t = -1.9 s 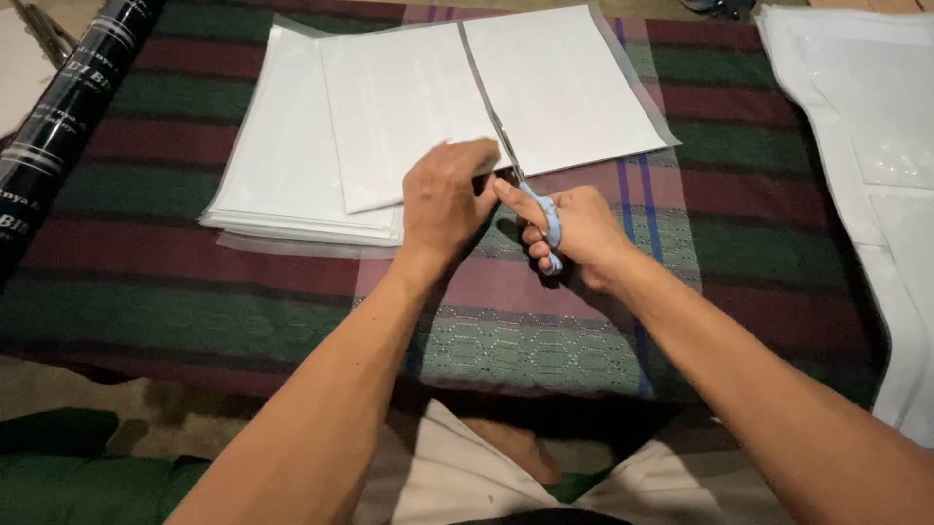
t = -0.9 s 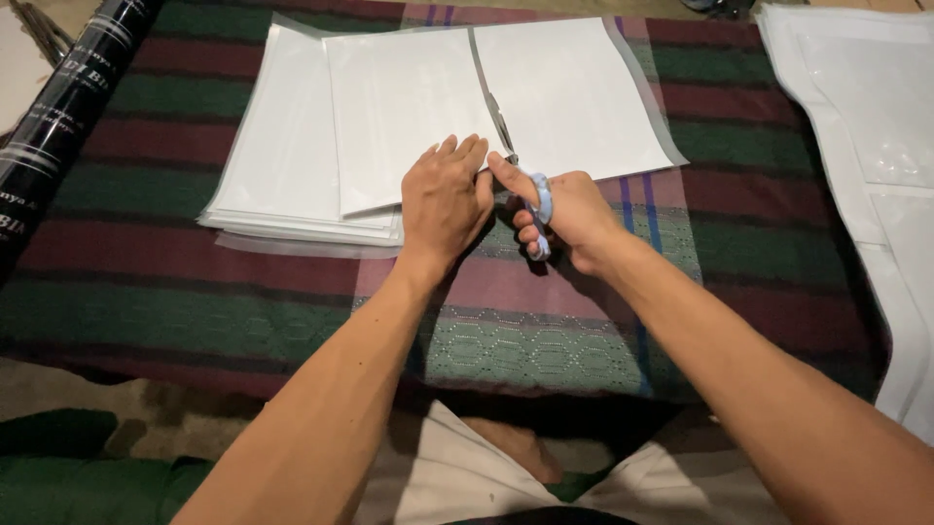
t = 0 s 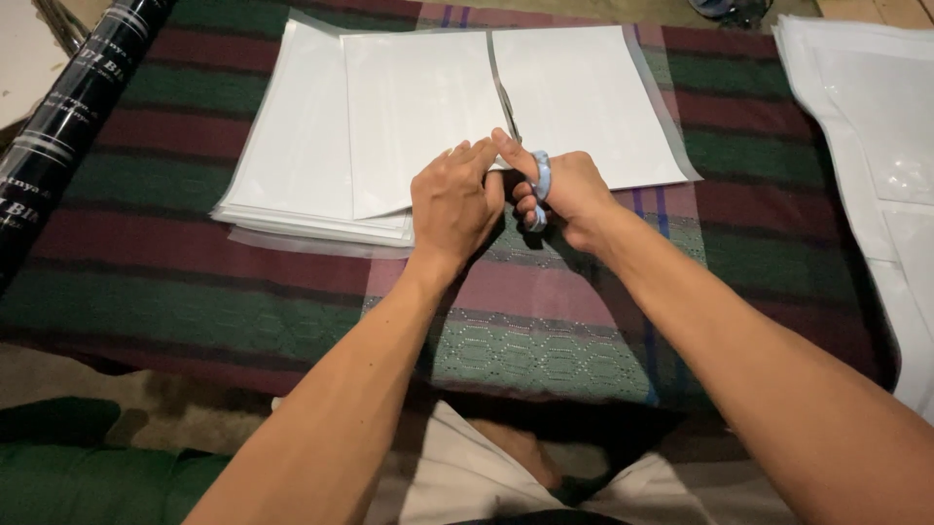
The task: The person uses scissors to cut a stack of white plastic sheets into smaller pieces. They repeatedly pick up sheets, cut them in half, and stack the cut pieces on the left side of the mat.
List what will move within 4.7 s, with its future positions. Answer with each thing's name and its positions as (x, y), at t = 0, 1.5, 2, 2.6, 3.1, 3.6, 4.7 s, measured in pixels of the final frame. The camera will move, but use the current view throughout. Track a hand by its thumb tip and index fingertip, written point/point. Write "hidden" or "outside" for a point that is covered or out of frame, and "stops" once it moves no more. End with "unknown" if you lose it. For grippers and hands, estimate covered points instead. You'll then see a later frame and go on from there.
blue-handled scissors: (522, 153) (513, 94) (505, 81) (502, 71) (505, 58) (502, 57) (588, 140)
white plastic sheet: (423, 122) (417, 112) (418, 105) (417, 103) (419, 102) (418, 99) (427, 112)
left hand: (485, 171)/(497, 153) (472, 130)/(457, 103) (477, 139)/(469, 119) (478, 133)/(473, 105) (477, 133)/(473, 103) (477, 133)/(472, 107) (418, 144)/(332, 104)
right hand: (495, 131)/(513, 178) (484, 89)/(507, 144) (476, 81)/(499, 136) (473, 75)/(492, 122) (476, 56)/(496, 108) (471, 57)/(494, 106) (579, 240)/(598, 165)

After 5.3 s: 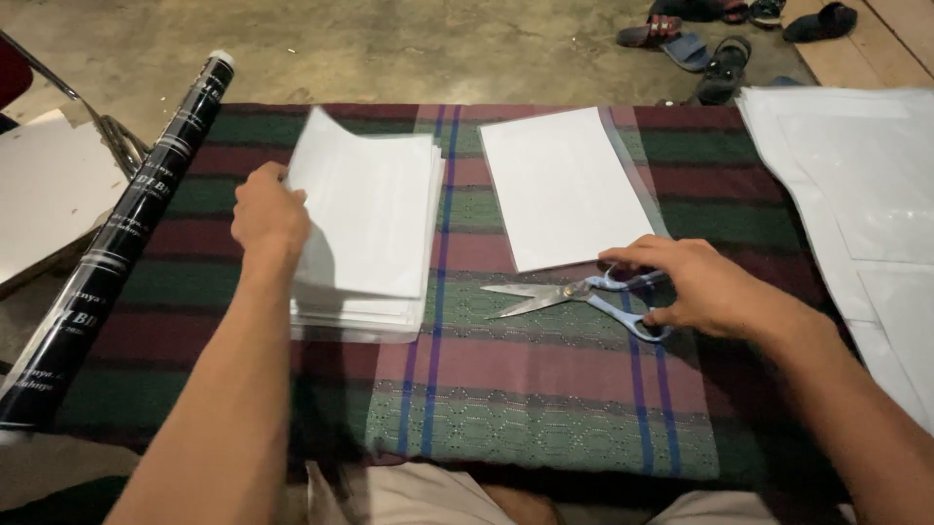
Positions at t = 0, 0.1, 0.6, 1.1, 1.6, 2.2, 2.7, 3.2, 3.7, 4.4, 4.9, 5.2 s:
white plastic sheet: (566, 187) (566, 187) (566, 187) (560, 181) (531, 184) (527, 174) (360, 213) (358, 218) (334, 229) stops
white plastic sheet with narrow clear edge: (902, 332) (902, 332) (902, 332) (902, 332) (902, 332) (902, 332) (902, 332) (902, 332) (902, 332) outside outside (787, 337)
white plastic sheet with wide clear edge: (868, 187) (868, 187) (868, 187) (868, 187) (868, 187) (868, 187) (868, 187) (868, 187) (868, 187) (874, 180) (861, 123) (748, 128)
left hand: (295, 197)/(287, 177) (289, 203)/(275, 183) (301, 221)/(272, 198) (344, 218)/(291, 200) (347, 226)/(294, 202) (401, 147)/(421, 196) (314, 233)/(290, 211) (324, 227)/(257, 180) (428, 215)/(409, 194) (429, 215)/(409, 197) (461, 207)/(452, 175) (714, 219)/(668, 221)
right hand: (648, 328)/(598, 258) (644, 301)/(605, 254) (623, 231)/(674, 195) (636, 195)/(634, 185) (576, 219)/(579, 211) (570, 222)/(591, 179) (489, 277)/(503, 232) (546, 263)/(542, 245) (818, 239)/(858, 220) (887, 262)/(886, 266) (887, 217)/(887, 217) (744, 208)/(742, 201)

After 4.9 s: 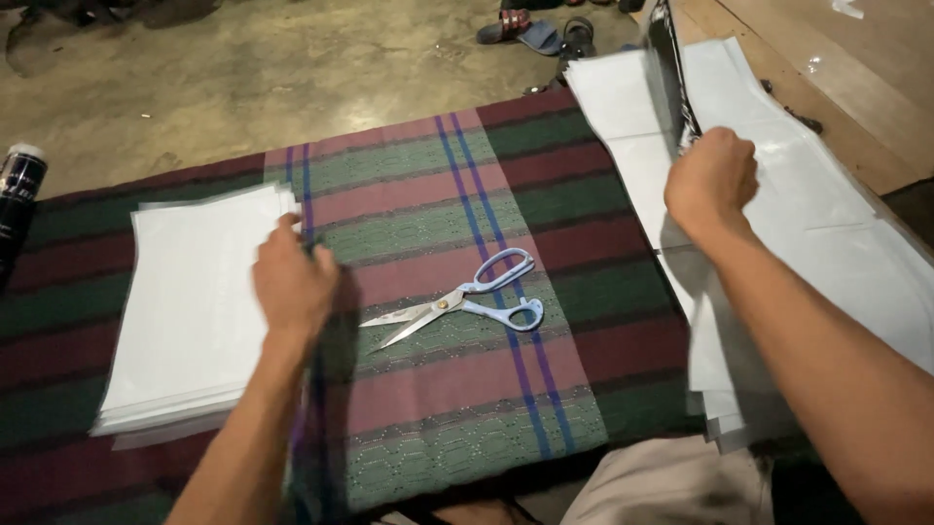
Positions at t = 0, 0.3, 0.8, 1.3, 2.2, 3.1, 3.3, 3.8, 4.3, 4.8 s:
blue-handled scissors: (452, 300) (452, 300) (452, 300) (452, 300) (463, 311) (492, 291) (473, 302) (437, 271) stops
white plastic sheet with narrow clear edge: (737, 248) (629, 298) (389, 278) (315, 218) (292, 239) (286, 241) (284, 255) (274, 264) stops
white plastic sheet with wide clear edge: (674, 80) (586, 103) (484, 110) (466, 136) (459, 146) (455, 157) (452, 164) (433, 177) stops
left hand: (317, 250)/(299, 220) (506, 218)/(499, 219) (357, 275)/(357, 248) (275, 186)/(269, 145) (382, 272)/(395, 215) (326, 264)/(352, 234) (334, 285)/(347, 262) (377, 264)/(387, 237) stops
right hand: (700, 162)/(700, 162) (592, 180)/(590, 174) (492, 150)/(486, 147) (482, 301)/(487, 284) (516, 336)/(491, 299) (486, 302)/(499, 328) (461, 298)/(477, 336) (418, 274)/(439, 306) stops

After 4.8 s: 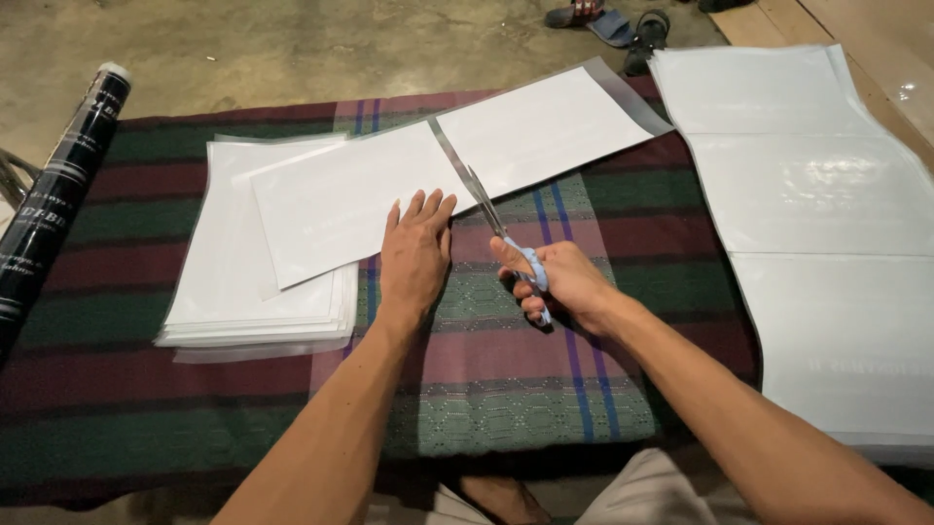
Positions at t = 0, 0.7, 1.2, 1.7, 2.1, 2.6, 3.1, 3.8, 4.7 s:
blue-handled scissors: (505, 238) (512, 248) (500, 231) (498, 232) (493, 224) (495, 226) (490, 215) (484, 193) (468, 182)
white plastic sheet with narrow clear edge: (359, 201) (359, 201) (357, 201) (356, 202) (358, 210) (358, 217) stops
left hand: (445, 225)/(456, 200) (444, 225)/(456, 198) (443, 223)/(455, 198) (437, 222)/(452, 199) (442, 227)/(456, 210) (439, 239)/(455, 218) stops
right hand: (492, 240)/(504, 278) (494, 252)/(514, 283) (480, 227)/(495, 261) (482, 236)/(498, 268) (476, 225)/(491, 261) (477, 224)/(493, 259) (470, 213)/(491, 245) (461, 179)/(494, 216) (444, 174)/(476, 207)

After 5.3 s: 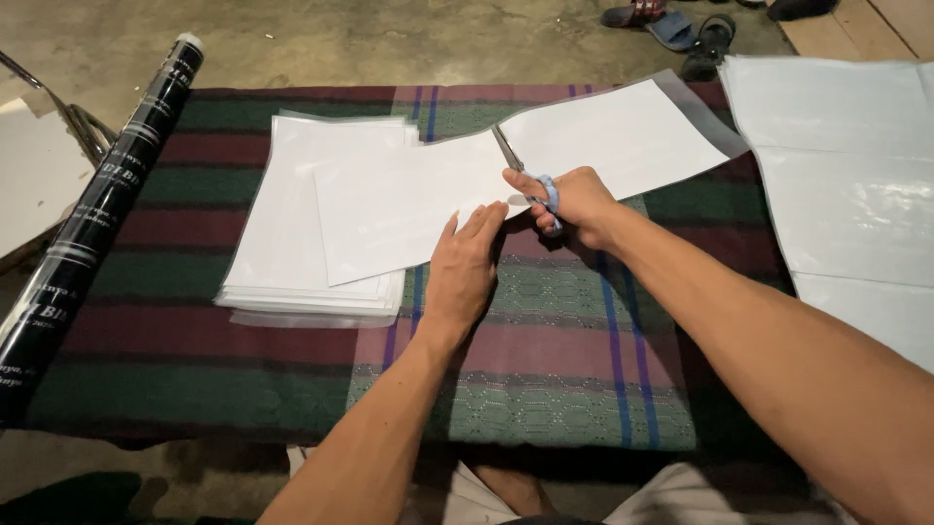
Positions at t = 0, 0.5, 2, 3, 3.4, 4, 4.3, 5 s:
blue-handled scissors: (524, 176) (550, 213) (580, 270) stops
white plastic sheet with narrow clear edge: (414, 204) (416, 208) (332, 206) (309, 210) (309, 210) hidden hidden hidden
white plastic sheet with wide clear edge: (619, 137) (619, 137) (619, 137) (611, 143) (457, 157) (315, 193) (319, 197) (320, 206)
left hand: (491, 241)/(507, 206) (418, 196)/(424, 176) (268, 261)/(234, 259) (350, 182)/(347, 177) (402, 182)/(367, 167) (286, 253)/(240, 261) (291, 257)/(241, 268) (414, 229)/(354, 200)
right hand: (501, 168)/(532, 202) (547, 275)/(573, 226) (531, 227)/(568, 178) (554, 202)/(551, 212) (457, 265)/(435, 221) (476, 256)/(472, 224) (481, 258)/(477, 229) (489, 252)/(491, 231)

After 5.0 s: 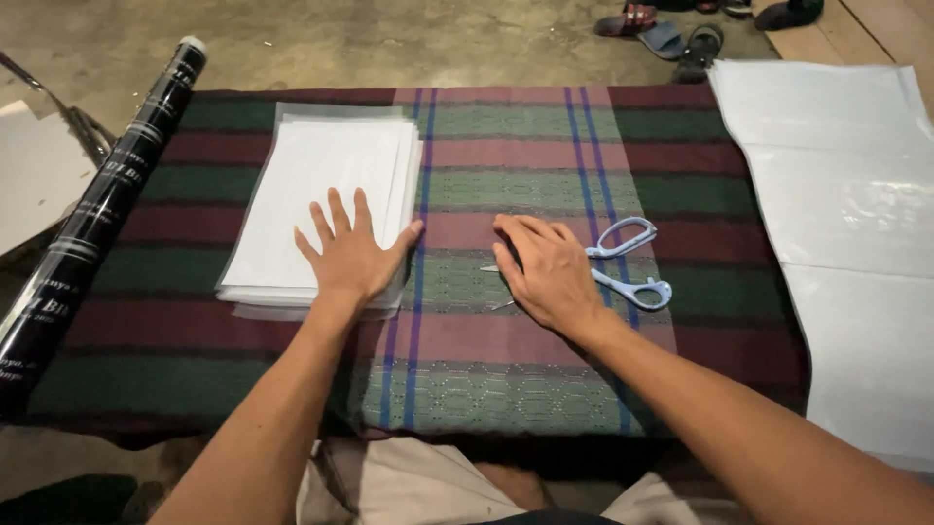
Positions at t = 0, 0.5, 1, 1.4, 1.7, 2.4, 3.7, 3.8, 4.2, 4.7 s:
long white plastic sheet strip: (846, 207) (846, 207) (846, 207) (898, 214) (902, 212) outside (880, 202) (883, 202) (842, 162) (902, 170)
left hand: (418, 223)/(359, 195) (458, 214)/(445, 176) (562, 195)/(546, 167) (563, 194)/(547, 167) (560, 197)/(545, 168) stops
right hand: (493, 245)/(494, 225) (689, 197)/(702, 171) (767, 205)/(787, 197) (785, 206)/(789, 200) (809, 209)/(797, 231) (838, 178)/(834, 190) (763, 242)/(767, 206) (771, 245)/(772, 204) (800, 215)/(808, 205) (823, 196)/(836, 142)

